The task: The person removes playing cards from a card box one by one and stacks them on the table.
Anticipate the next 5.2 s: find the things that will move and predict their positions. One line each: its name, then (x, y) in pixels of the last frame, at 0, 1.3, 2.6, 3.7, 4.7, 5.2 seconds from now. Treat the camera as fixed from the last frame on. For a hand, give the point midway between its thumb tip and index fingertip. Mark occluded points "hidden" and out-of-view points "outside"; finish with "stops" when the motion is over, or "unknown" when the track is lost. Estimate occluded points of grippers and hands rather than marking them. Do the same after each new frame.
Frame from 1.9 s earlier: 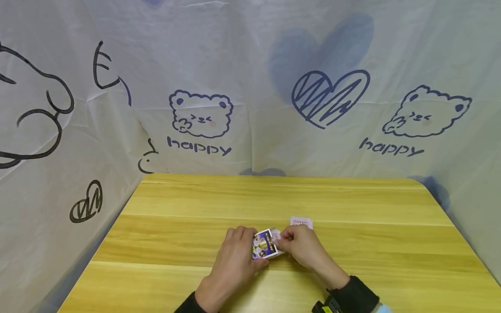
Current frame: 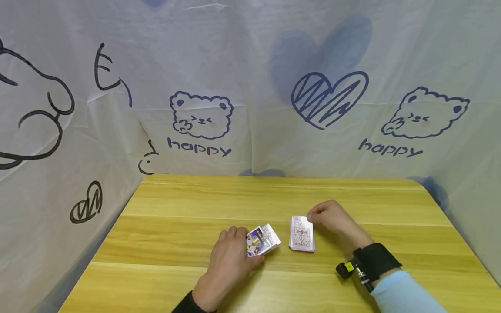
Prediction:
pink-backed playing card: (269, 236) (270, 237) (274, 237) (294, 220) (299, 225) (299, 225)
right hand: (304, 215) (285, 221) (275, 237) (302, 210) (302, 218) (298, 215)

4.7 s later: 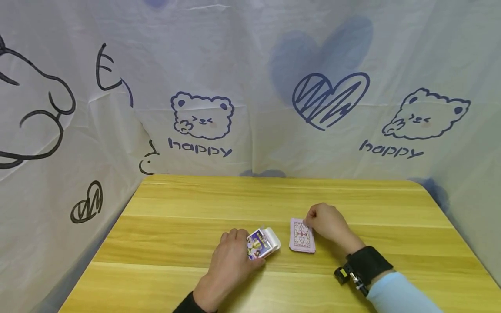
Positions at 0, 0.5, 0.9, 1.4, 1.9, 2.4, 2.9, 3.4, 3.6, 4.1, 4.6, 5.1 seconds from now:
pink-backed playing card: hidden hidden hidden (279, 237) (275, 232) (274, 231) (274, 231) (274, 227) (279, 221) (305, 225) (302, 233) (302, 230)
right hand: (303, 218) (298, 216) (275, 234) (275, 244) (276, 235) (280, 233) (281, 231) (283, 222) (291, 215) (308, 209) (303, 216) (304, 219)

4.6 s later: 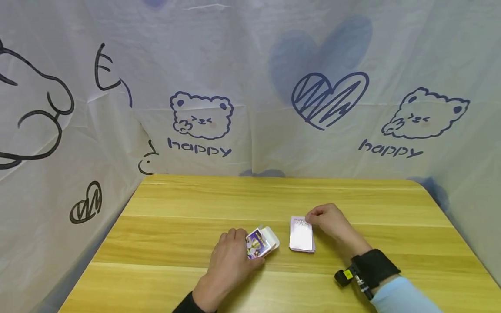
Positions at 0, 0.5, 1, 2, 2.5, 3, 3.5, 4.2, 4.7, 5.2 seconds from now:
pink-backed playing card: hidden hidden hidden (283, 239) (274, 236) (274, 231) (292, 218) (304, 234) stops
right hand: (302, 216) (303, 219) (296, 218) (276, 245) (277, 241) (280, 229) (299, 209) (304, 217) stops

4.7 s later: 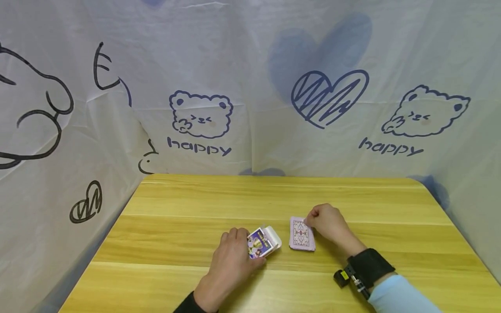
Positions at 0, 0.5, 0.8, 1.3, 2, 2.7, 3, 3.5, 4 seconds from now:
pink-backed playing card: hidden hidden hidden hidden hidden (272, 231) (273, 229) (280, 220) (301, 217)
right hand: (303, 218) (304, 218) (303, 217) (281, 226) (275, 246) (279, 231) (282, 228) (291, 214) (306, 204)

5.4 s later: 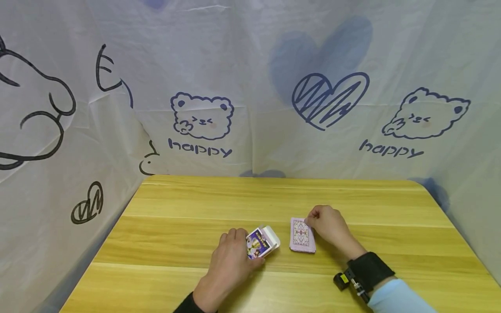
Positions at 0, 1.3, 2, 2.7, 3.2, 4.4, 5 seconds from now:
purple and white card box: (259, 243) (267, 250) (261, 244) (259, 243) (260, 243) (261, 245) (265, 249)
pink-backed playing card: hidden hidden (270, 235) (282, 219) (302, 227) stops
right hand: (303, 217) (274, 243) (278, 238) (297, 210) (308, 210) (300, 216) (272, 245)

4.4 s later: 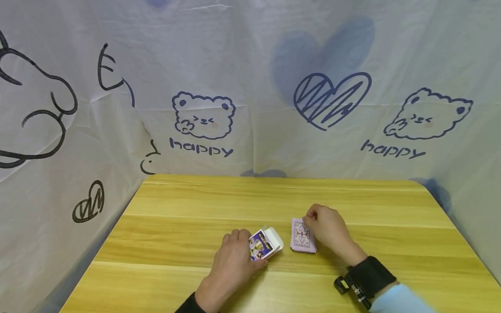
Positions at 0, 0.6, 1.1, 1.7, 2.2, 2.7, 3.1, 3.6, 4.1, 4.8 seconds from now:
pink-backed playing card: hidden hidden (277, 240) (272, 234) (277, 225) (301, 215) (305, 232) (304, 235) stops
right hand: (301, 216) (273, 245) (276, 239) (279, 237) (288, 219) (310, 205) (307, 213) (303, 219) (304, 218) (314, 218)

